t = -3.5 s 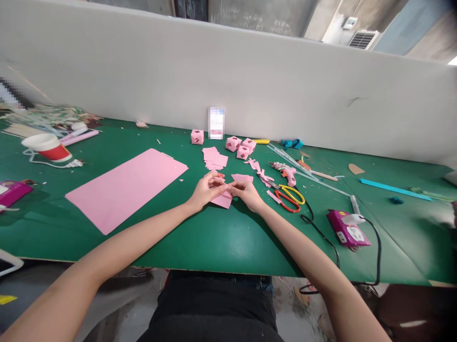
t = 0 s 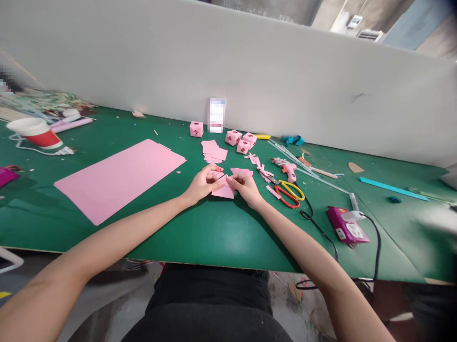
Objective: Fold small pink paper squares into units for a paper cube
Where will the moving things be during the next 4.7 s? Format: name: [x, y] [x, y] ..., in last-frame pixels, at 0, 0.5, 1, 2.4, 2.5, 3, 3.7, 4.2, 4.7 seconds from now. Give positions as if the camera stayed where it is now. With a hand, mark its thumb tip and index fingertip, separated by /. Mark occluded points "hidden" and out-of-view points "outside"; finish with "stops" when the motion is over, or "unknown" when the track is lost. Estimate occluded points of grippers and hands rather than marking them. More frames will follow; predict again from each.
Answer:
small pink paper square: [224, 188] [224, 190] [224, 191] [220, 186] [220, 185] [223, 191] [219, 181] stops

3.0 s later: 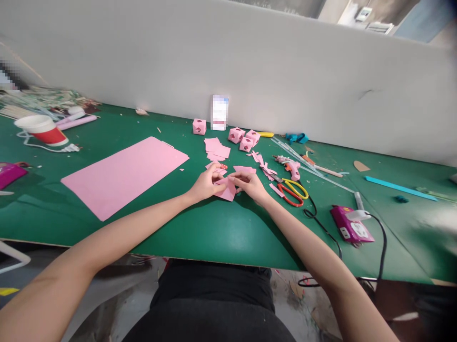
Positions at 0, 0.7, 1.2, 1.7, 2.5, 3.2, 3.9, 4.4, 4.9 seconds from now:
small pink paper square: [226, 189] [222, 178] [222, 178] [222, 177] [224, 172] [224, 173] stops
left hand: [228, 186]/[226, 169] [225, 180]/[220, 166] [225, 180]/[221, 165] [224, 178]/[218, 164] [229, 177]/[220, 165] stops
right hand: [228, 178]/[228, 179] [229, 180]/[233, 181] [230, 180]/[234, 182] [230, 177]/[237, 183] [227, 177]/[230, 184] [229, 175]/[234, 183] [233, 175]/[231, 173] [229, 177]/[232, 176] [229, 176]/[231, 180]

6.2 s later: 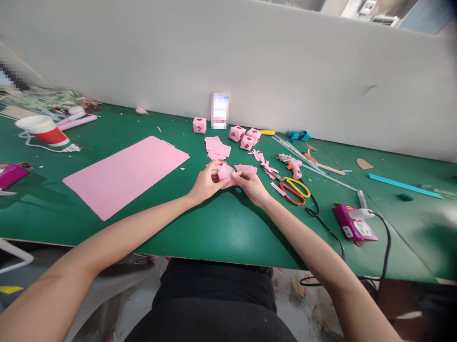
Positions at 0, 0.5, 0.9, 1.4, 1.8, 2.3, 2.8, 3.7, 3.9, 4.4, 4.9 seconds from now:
right hand: [232, 175]/[233, 179] [233, 175]/[232, 177] [233, 173]/[234, 175] [231, 175]/[232, 181] [230, 177]/[234, 183] [231, 181]/[233, 185] [231, 183]/[235, 187] [230, 183]/[232, 186] [229, 181]/[232, 185] [229, 181]/[234, 184] [226, 183]/[232, 186]

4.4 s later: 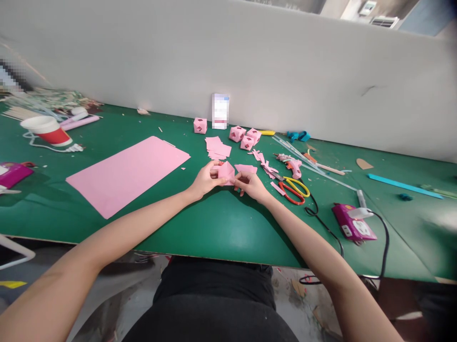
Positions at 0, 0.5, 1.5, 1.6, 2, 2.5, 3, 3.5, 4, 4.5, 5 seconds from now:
right hand: [229, 180]/[234, 183] [226, 182]/[233, 185] [231, 176]/[233, 180] [231, 176]/[233, 179] [230, 178]/[233, 182] [232, 177]/[237, 181] [233, 175]/[238, 179] [233, 174]/[236, 179] [230, 174]/[233, 180] [241, 165]/[238, 173] [231, 177]/[232, 179]

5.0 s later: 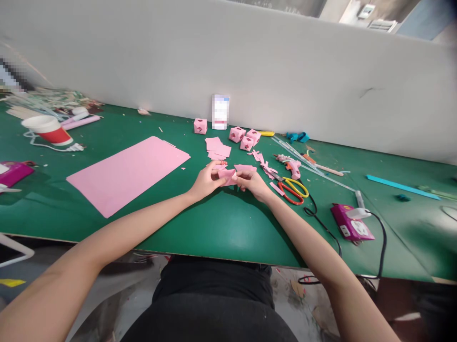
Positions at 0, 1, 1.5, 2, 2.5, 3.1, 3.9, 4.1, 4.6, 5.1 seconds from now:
small pink paper square: [227, 177] [226, 178] [227, 179] [227, 180] [227, 180] [226, 178] [224, 177] [224, 176] [225, 178] [223, 185]

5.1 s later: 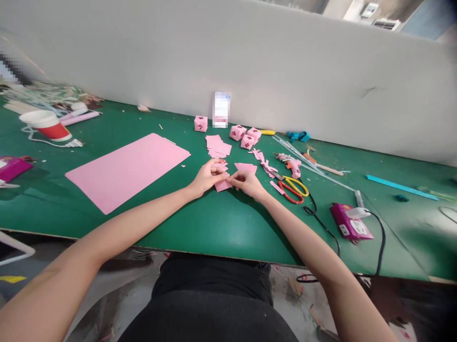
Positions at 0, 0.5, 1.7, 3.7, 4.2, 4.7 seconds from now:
small pink paper square: [223, 183] [222, 183] [224, 183] [211, 159] [207, 161] [208, 163]
left hand: [231, 175]/[225, 163] [228, 172]/[222, 162] [232, 177]/[226, 165] [212, 158]/[204, 150] [211, 166]/[207, 150] [208, 165]/[209, 149]

